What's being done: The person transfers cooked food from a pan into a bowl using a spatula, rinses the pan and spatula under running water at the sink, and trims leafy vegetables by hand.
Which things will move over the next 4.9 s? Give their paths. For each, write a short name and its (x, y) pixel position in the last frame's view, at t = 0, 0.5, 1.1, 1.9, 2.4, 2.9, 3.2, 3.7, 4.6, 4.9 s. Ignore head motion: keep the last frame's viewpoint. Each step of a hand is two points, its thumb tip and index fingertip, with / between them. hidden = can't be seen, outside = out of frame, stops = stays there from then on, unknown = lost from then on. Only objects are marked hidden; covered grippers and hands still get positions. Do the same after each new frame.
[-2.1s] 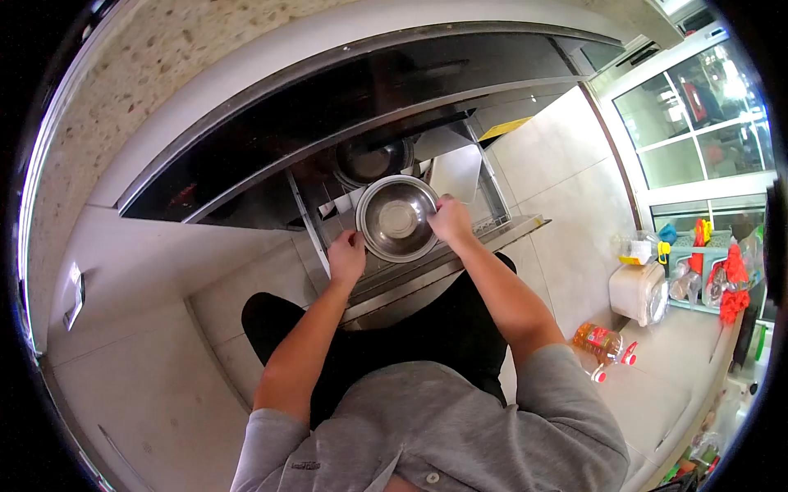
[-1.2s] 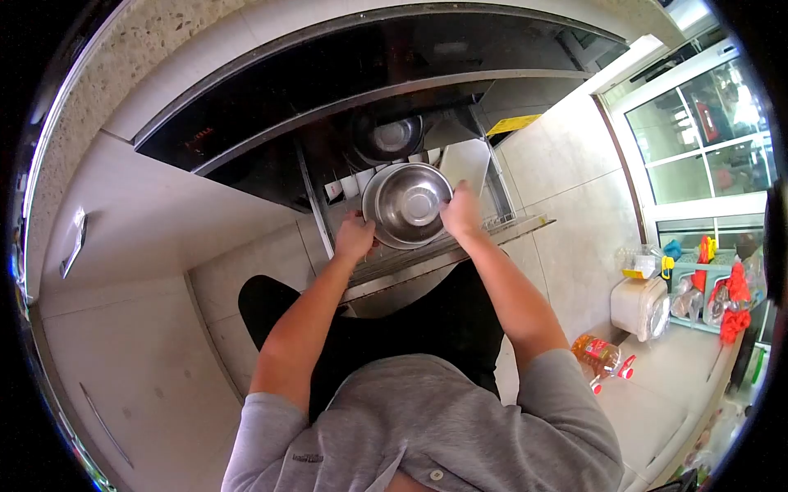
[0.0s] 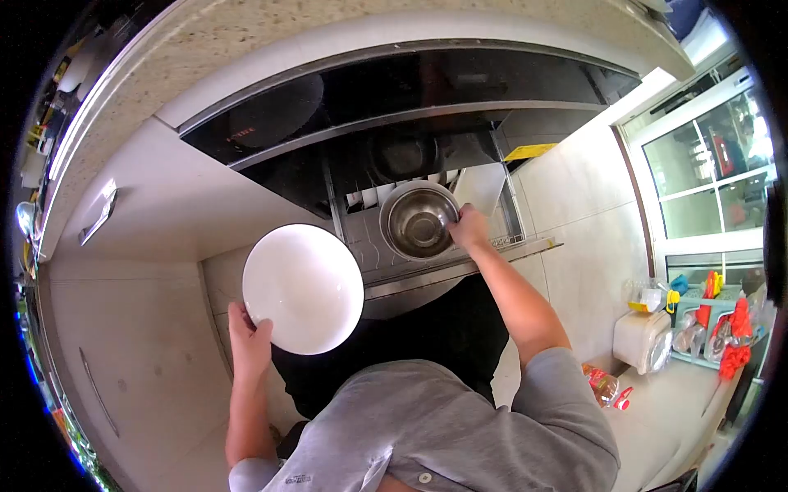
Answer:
stainless steel bowl: (421, 221) (361, 204) stops
large white bowl with dark rim: (303, 289) (206, 310) hidden hidden hidden hidden hidden hidden hidden hidden
left hand: (266, 322)/(258, 307) (181, 353)/(167, 338) unknown
right hand: (448, 221)/(460, 216) (411, 231)/(427, 216) unknown

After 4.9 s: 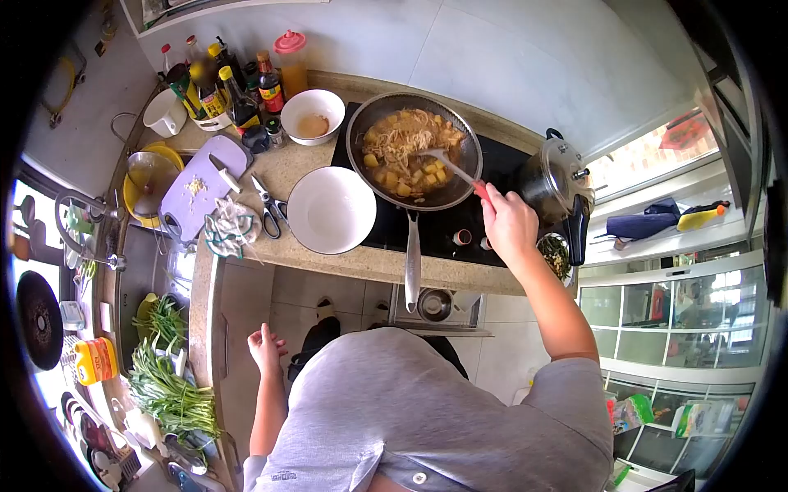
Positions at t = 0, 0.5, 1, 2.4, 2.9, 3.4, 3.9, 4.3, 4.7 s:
metal spatula with pink handle: (458, 172) (444, 171) (432, 167) (460, 190) (456, 182) (454, 184) (453, 175) (459, 170) (462, 184)
left hand: (264, 324)/(263, 331) (266, 323)/(265, 331) (270, 320)/(268, 327) (264, 335)/(264, 344) (264, 335)/(264, 344) (265, 335)/(265, 344) (266, 332)/(266, 341) (272, 326)/(271, 335) (283, 316)/(281, 323)
right hand: (486, 203)/(490, 188) (475, 205)/(479, 193) (475, 204)/(470, 189) (509, 206)/(503, 194) (505, 194)/(496, 184) (501, 193)/(492, 185) (500, 186)/(492, 179) (497, 206)/(499, 190) (492, 251)/(497, 249)

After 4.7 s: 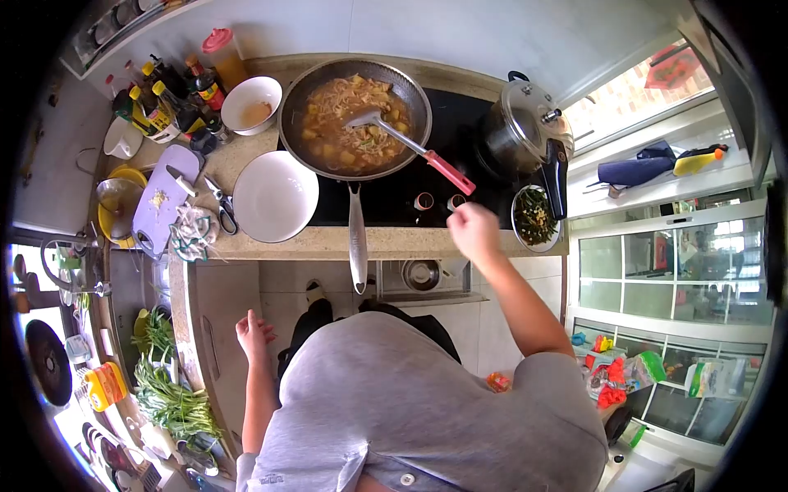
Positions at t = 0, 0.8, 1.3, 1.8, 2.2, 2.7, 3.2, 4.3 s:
wok with steel handle: (356, 119) (356, 119) (355, 118) (356, 115) (311, 97) (219, 160) (208, 172) (213, 161)
metal spatula with pink handle: (410, 144) (410, 144) (431, 135) (424, 145) (413, 127) (327, 109) (301, 151) (316, 193)
left hand: (251, 310)/(253, 317) (305, 283)/(308, 284) (388, 219)/(380, 234) (386, 234)/(379, 235) (339, 260)/(330, 260) (251, 316)/(244, 315) (231, 317)/(226, 316) (233, 305)/(231, 305)
right hand: (452, 214)/(458, 210) (423, 216)/(423, 202) (493, 179)/(491, 155) (483, 183)/(484, 161) (509, 179)/(509, 153) (373, 152)/(378, 129) (337, 191)/(338, 176) (353, 253)/(358, 232)

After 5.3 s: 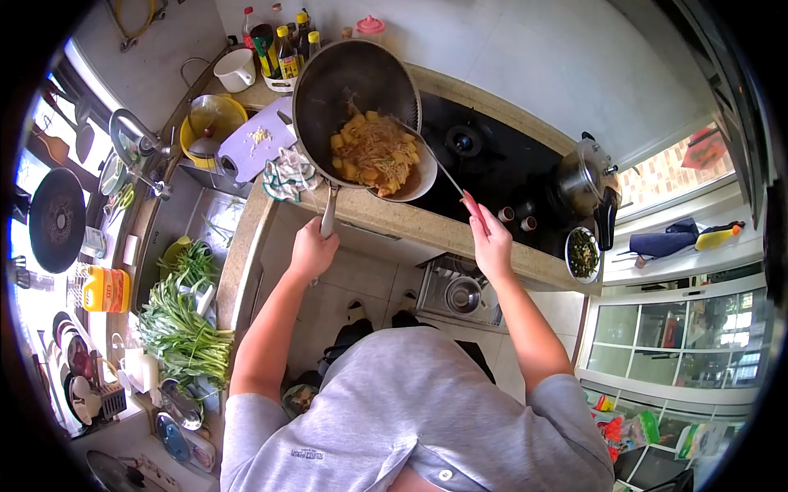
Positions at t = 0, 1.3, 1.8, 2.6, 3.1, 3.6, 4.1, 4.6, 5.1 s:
wok with steel handle: (357, 114) (362, 112) (370, 106) (381, 106) (396, 106) (381, 96) (367, 90) (364, 86) (383, 89)
metal spatula with pink handle: (443, 170) (444, 192) (444, 184) (435, 179) (435, 191) (423, 111) (419, 112) (407, 169) (440, 176)
left hand: (333, 235)/(326, 236) (327, 230)/(317, 230) (326, 227)/(319, 224) (321, 225)/(314, 216) (320, 220)/(312, 211) (311, 221)/(301, 216) (312, 221)/(302, 218) (313, 218)/(305, 217) (315, 215)/(308, 210)
right hand: (473, 217)/(479, 206) (475, 246)/(482, 230) (474, 234)/(480, 217) (465, 234)/(472, 216) (469, 246)/(474, 227) (455, 182)/(463, 158) (445, 176)/(457, 154) (464, 221)/(461, 193) (478, 226)/(478, 202)

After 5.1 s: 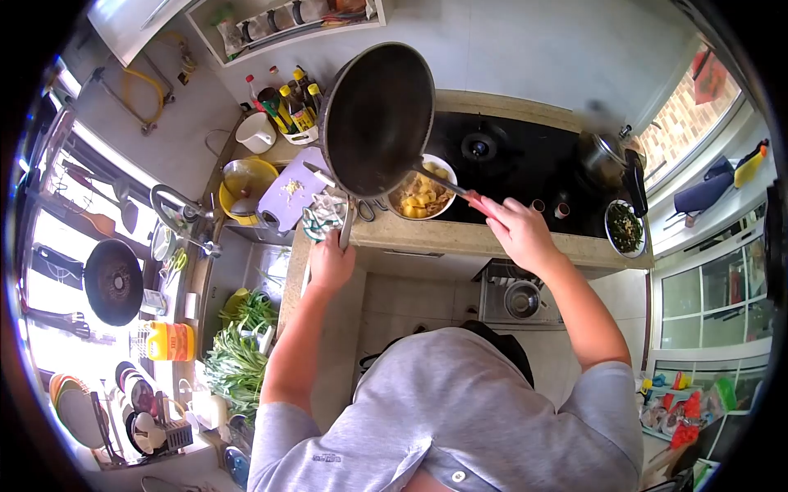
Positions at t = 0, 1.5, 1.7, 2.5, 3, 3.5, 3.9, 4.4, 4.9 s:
wok with steel handle: (377, 121) (370, 114) (366, 114) (387, 98) (493, 129) (485, 136) (493, 137) stops
metal spatula with pink handle: (447, 184) (462, 197) (484, 206) (535, 171) (544, 154) (507, 152) stops
left hand: (349, 245)/(341, 242) (337, 233)/(332, 231) (337, 235)/(330, 227) (381, 221)/(372, 223) (505, 209)/(499, 212) (504, 204)/(497, 212) (372, 204)/(380, 211) (400, 162)/(398, 167) (393, 162)/(397, 172)
right hand: (492, 221)/(486, 199) (506, 227)/(500, 208) (529, 239)/(520, 217) (601, 234)/(600, 215) (594, 189)/(584, 194) (545, 163)/(532, 172) (519, 180)/(519, 175) (441, 207)/(439, 208) (440, 208)/(438, 209)

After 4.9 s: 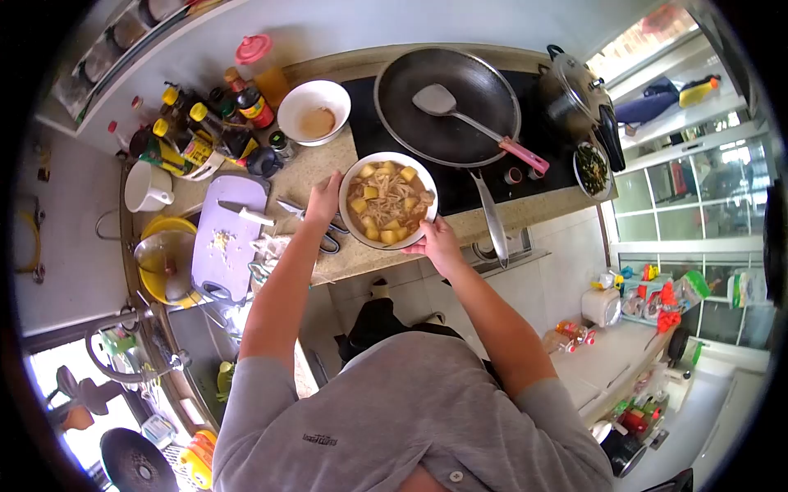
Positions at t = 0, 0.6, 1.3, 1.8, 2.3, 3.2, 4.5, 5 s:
large white bowl with dark rim: (388, 200) (436, 265) (617, 374) (659, 355) (678, 341) (672, 366) (696, 377) (696, 377)
clear plastic bag of meat: hidden hidden (646, 380) (646, 380) (646, 380) (646, 380) (656, 384) (669, 388)
left hand: (339, 172)/(346, 180) (365, 237)/(394, 232) (624, 339)/(621, 345) (663, 329)/(657, 336) (682, 323)/(678, 326) (674, 353)/(668, 355) (682, 387)/(682, 385) (681, 397)/(684, 405)
right hand: (423, 220)/(416, 217) (463, 285)/(450, 282) (613, 393)/(610, 382) (651, 373)/(648, 368) (673, 356)/(669, 354) (670, 378)/(664, 374) (669, 404)/(666, 405) (698, 400)/(697, 402)

